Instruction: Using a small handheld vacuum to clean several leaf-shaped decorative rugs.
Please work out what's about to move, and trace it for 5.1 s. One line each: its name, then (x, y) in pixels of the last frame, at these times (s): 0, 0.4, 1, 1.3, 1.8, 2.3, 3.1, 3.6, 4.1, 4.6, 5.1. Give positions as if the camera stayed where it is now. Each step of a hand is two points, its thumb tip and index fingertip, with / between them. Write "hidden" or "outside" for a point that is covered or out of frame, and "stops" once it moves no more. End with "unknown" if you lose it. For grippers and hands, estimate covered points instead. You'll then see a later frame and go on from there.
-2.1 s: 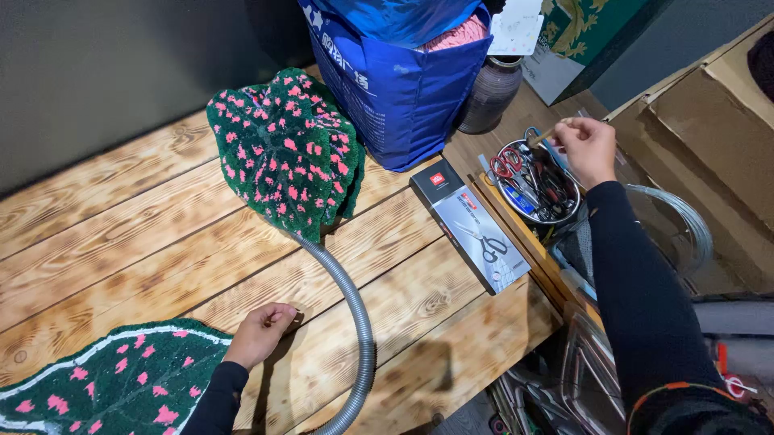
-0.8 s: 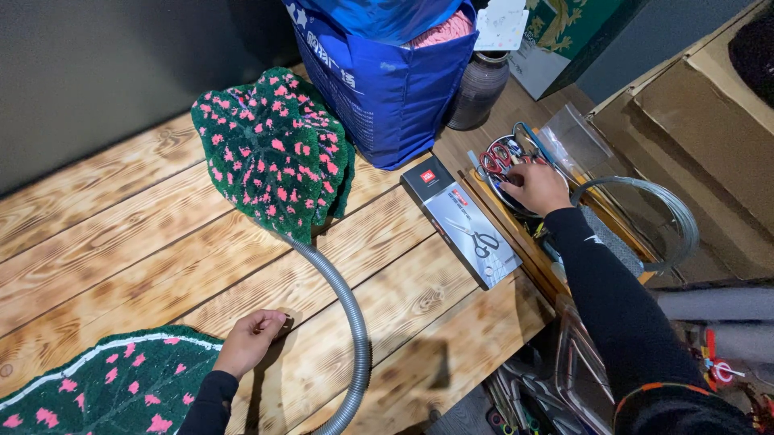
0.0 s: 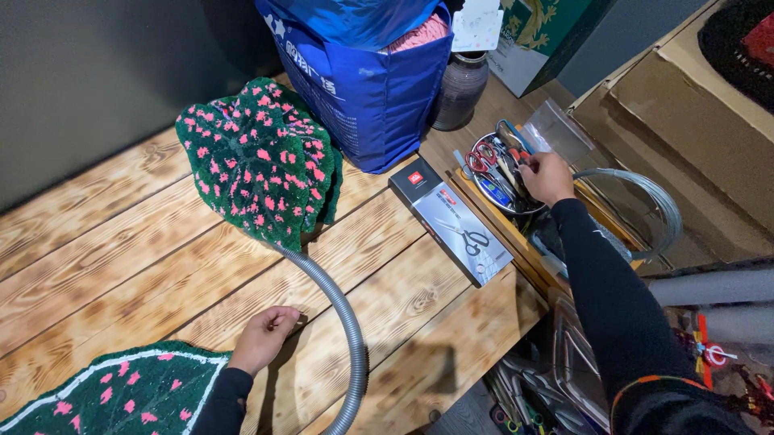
red handheld vacuum with grey hose: (356, 341) (356, 341) (356, 341) (356, 341) (356, 341) (356, 341) (356, 341) (356, 341) (356, 341) (356, 341) outside
green leaf rug with pink spots and white-edged back: (115, 401) (115, 401) (115, 401) (115, 401) (115, 401) outside outside outside outside (20, 344) (207, 312)
red and black screwdriver: (521, 160) (565, 137) (526, 169) (515, 172) (519, 180) (519, 180) hidden hidden hidden hidden hidden
left hand: (293, 316)/(297, 316) (315, 299)/(318, 300) (314, 305)/(317, 307) (305, 311)/(308, 313) (247, 306)/(250, 329) outside outside (16, 418)/(56, 407) (49, 429)/(46, 411) (149, 393)/(128, 365) outside
right hand: (521, 168)/(529, 166) (565, 139)/(565, 141) (526, 178)/(536, 174) (513, 181)/(522, 177) (383, 205)/(385, 202) (279, 326)/(277, 296) (142, 317)/(135, 305) (17, 406)/outside outside/(76, 417) (138, 348)/(150, 311) (282, 321)/(287, 305)

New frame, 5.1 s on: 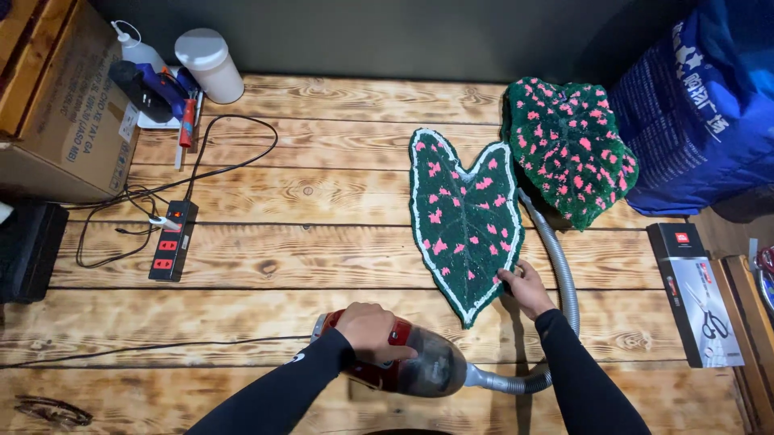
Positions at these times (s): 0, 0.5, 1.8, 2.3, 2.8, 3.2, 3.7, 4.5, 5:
red handheld vacuum with grey hose: (397, 355) (373, 334) (325, 270) (327, 289) (319, 266) (323, 260) stops
green leaf rug with pink spots and white-edged back: (466, 224) (451, 203) stops
left hand: (413, 355)/(375, 339) (382, 313)/(357, 308) (311, 248)/(294, 246) (319, 265)/(301, 263) (307, 251)/(290, 252) (335, 178)/(320, 180) (361, 161)/(362, 157) (356, 154)/(355, 159) (367, 162)/(366, 162)
right hand: (503, 270)/(506, 261) (555, 306)/(571, 297) (465, 220)/(472, 227) (430, 242)/(431, 235) (425, 178)/(429, 171) (428, 171)/(434, 164) (430, 159)/(435, 154) (430, 172)/(430, 170) (431, 173)/(432, 172)

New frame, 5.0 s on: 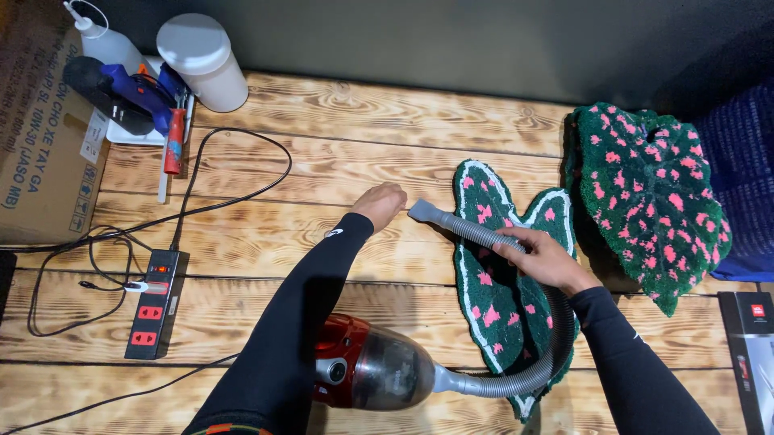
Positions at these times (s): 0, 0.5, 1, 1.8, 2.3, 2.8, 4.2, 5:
red handheld vacuum with grey hose: (360, 366) (360, 366) (360, 366) (346, 377) (340, 400) (317, 406) (297, 367) (265, 310)
left hand: (402, 207)/(400, 207) (396, 196)/(393, 200) (389, 185)/(387, 188) (335, 389)/(306, 365) (326, 400)/(284, 394) (304, 415)/(276, 383) (278, 370)/(254, 372) (233, 317)/(231, 342)
right hand: (496, 248)/(492, 240) (479, 248)/(473, 238) (485, 241)/(480, 227) (500, 294)/(500, 276) (531, 332)/(520, 306) (459, 295)/(456, 282) (705, 283)/(691, 282) (582, 307)/(591, 285)

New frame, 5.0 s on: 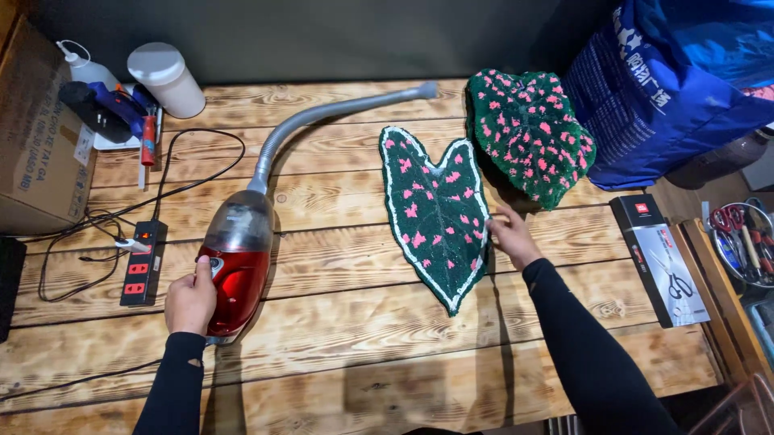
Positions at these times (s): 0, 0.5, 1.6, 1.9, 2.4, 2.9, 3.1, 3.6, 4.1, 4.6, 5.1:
red handheld vacuum with grey hose: (235, 263) (219, 263) (222, 268) (222, 268) (222, 268) (220, 257) (213, 258) (235, 259) (311, 298) (408, 290) (397, 268)
green leaf rug with pink spots and white-edged back: (438, 215) (435, 216) (387, 209) (370, 196) (327, 213) (328, 197) stops
green leaf rug with dense pink spots: (530, 133) (530, 133) (532, 138) (522, 133) (447, 207) (434, 213) (429, 213) (432, 204) stops
left hand: (205, 258)/(207, 286) (211, 259)/(171, 267) (350, 217)/(351, 217) (333, 203)/(333, 205) (294, 228)/(274, 234) (263, 233)/(241, 224) (227, 245)/(186, 244) (209, 253)/(202, 275) (283, 284)/(271, 296) (399, 267)/(373, 271) (384, 240)/(360, 248)
right hand: (488, 222)/(497, 208) (471, 241)/(472, 235) (554, 188)/(548, 194) (542, 165)/(539, 165) (473, 253)/(466, 239) (461, 262)/(462, 252) (463, 263)/(478, 250) (451, 231)/(447, 233) (523, 114)/(490, 148) (467, 162)/(475, 146) (443, 124)/(448, 114)

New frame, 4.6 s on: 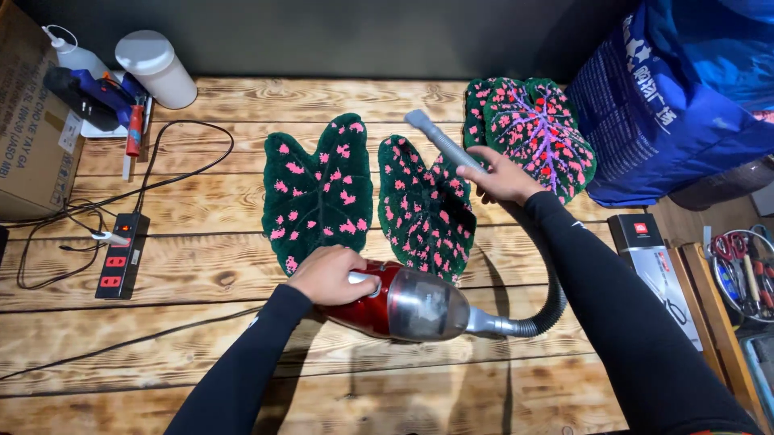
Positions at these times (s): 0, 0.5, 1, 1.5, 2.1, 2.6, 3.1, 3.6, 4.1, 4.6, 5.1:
red handheld vacuum with grey hose: (389, 302) (381, 278) (380, 272) (378, 269) (376, 268) (373, 268) (375, 269) (374, 270) (371, 306) (380, 330) (382, 340)
left hand: (377, 282)/(350, 283) (365, 250)/(340, 257) (365, 245)/(339, 254) (365, 245)/(343, 252) (371, 246)/(349, 245) (373, 247)/(342, 245) (376, 252)/(350, 246) (375, 255)/(348, 248) (373, 294)/(346, 290) (386, 326)/(360, 318) (390, 337)/(361, 326)
right hand: (460, 171)/(471, 153) (439, 127)/(447, 116) (446, 156)/(443, 145) (450, 149)/(450, 136) (460, 178)/(456, 166) (459, 201)/(450, 187) (470, 218)/(459, 204) (478, 219)/(466, 202) (504, 231)/(500, 220) (499, 263)/(503, 249) (509, 265)/(510, 253)

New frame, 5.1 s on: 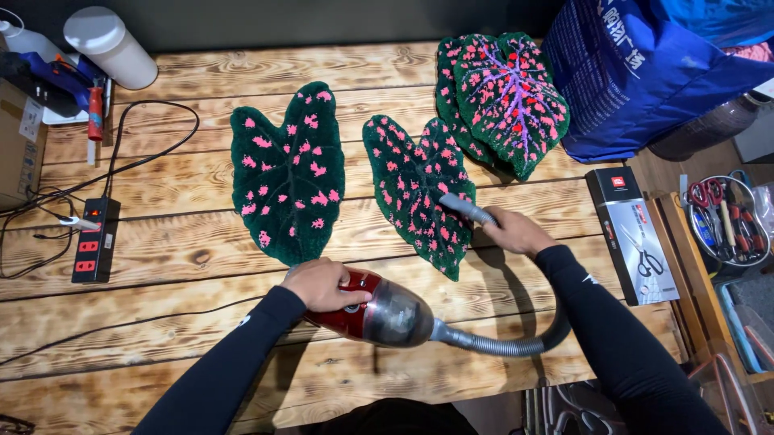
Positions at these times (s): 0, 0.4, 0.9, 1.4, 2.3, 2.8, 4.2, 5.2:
green leaf rug with dense pink spots: (421, 191) (421, 191) (421, 191) (421, 191) (402, 171) stops
left hand: (366, 300)/(339, 292) (383, 249)/(367, 232) (399, 234)/(390, 200) (407, 233)/(403, 188) (397, 230)/(377, 175) (396, 222)/(376, 168) (386, 220)/(394, 188) (368, 243)/(336, 242)
right hand: (486, 225)/(488, 214) (429, 191)/(435, 183) (431, 176)/(438, 173) (443, 158)/(451, 160) (443, 148)/(453, 151) (445, 182)/(456, 183) (477, 231)/(483, 230) (491, 285)/(492, 274)

